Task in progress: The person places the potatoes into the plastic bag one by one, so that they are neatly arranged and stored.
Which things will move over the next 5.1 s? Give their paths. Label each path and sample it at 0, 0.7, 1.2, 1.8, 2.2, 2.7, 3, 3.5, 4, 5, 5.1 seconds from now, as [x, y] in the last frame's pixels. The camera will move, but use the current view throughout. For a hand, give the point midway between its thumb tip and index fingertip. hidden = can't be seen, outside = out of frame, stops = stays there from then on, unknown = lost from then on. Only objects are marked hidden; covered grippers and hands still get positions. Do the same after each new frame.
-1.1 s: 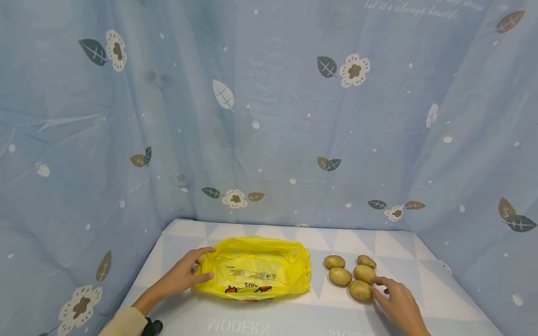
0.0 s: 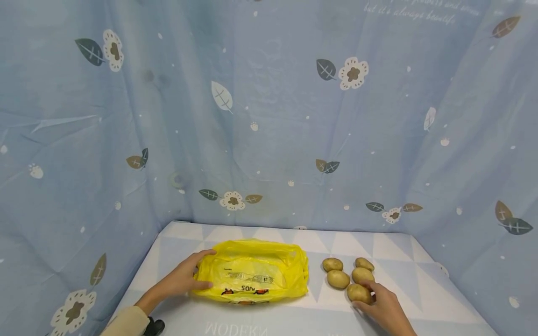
yellow-brown potato: [359, 293] [358, 294] [366, 289] [352, 277] [343, 271] [329, 266] [319, 261] [302, 259] [289, 259] [264, 259] [262, 259]
right hand: [355, 295] [354, 297] [361, 291] [348, 278] [338, 272] [325, 267] [314, 263] [297, 261] [284, 260] [258, 262] [256, 262]

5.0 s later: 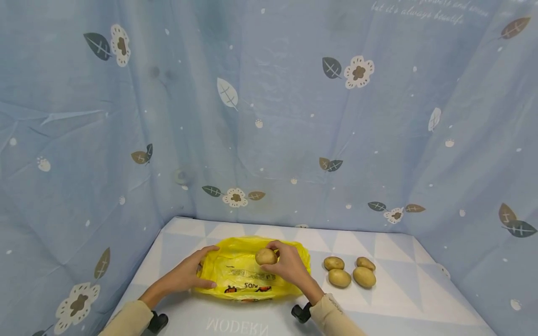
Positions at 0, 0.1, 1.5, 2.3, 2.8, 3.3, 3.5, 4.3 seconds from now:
yellow-brown potato: [266, 257] [264, 257] [243, 258] [234, 258] stops
right hand: [260, 260] [258, 260] [238, 261] [229, 260] [238, 256] [273, 248] [286, 247] [327, 261]

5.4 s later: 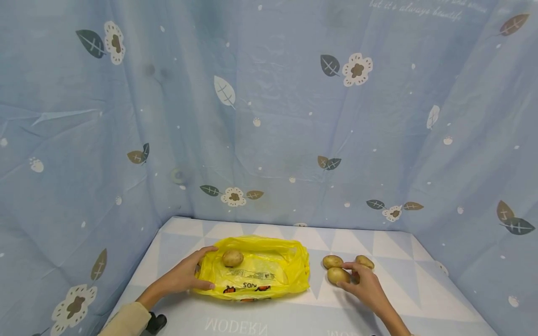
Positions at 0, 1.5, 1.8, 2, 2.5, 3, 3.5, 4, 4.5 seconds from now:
yellow-brown potato: [339, 276] [339, 277] [337, 273] [334, 271] [325, 266] [314, 263] [300, 261] [286, 261] [272, 264]
right hand: [337, 277] [335, 280] [333, 275] [330, 272] [321, 268] [309, 264] [296, 262] [281, 263] [266, 266]

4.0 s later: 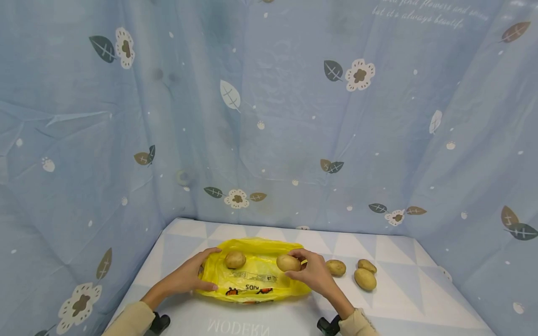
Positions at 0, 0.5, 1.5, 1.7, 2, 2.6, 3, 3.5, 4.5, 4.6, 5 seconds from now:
yellow-brown potato: [288, 263] [274, 266] [254, 270] [251, 270] [247, 271] [240, 275] stops
right hand: [283, 265] [269, 268] [247, 274] [245, 274] [241, 274] [234, 278] [230, 278] [230, 279] [274, 253] [280, 251] [301, 253]

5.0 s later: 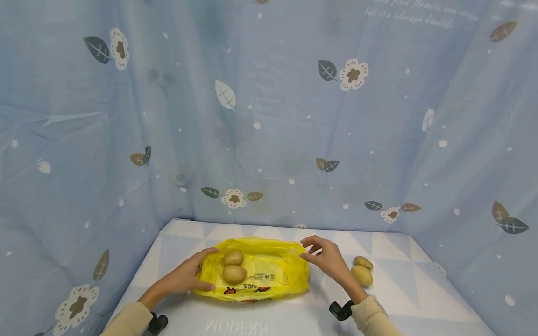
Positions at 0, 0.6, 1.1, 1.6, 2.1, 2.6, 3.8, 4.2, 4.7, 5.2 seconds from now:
yellow-brown potato: [362, 275] [362, 275] [362, 275] [362, 275] [361, 275] [361, 275] [362, 276] [361, 272] [357, 268] [352, 265]
right hand: [298, 251] [322, 252] [344, 261] [355, 267] [359, 273] [358, 275] [359, 274] [358, 272] [352, 269] [347, 266]

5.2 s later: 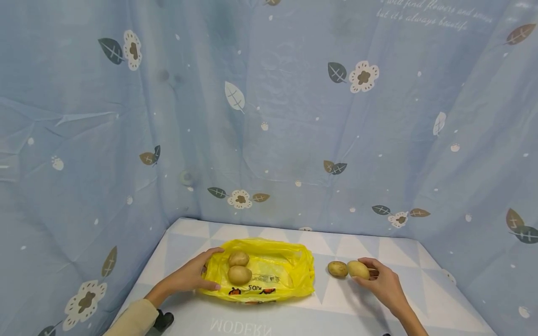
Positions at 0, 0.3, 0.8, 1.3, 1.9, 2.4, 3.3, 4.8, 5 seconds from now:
yellow-brown potato: [358, 270] [353, 269] [344, 264] [333, 260] [318, 258] [306, 258] [287, 258] [268, 256] [267, 257]
right hand: [354, 271] [349, 268] [341, 263] [330, 260] [313, 259] [302, 258] [282, 258] [263, 257] [261, 258]

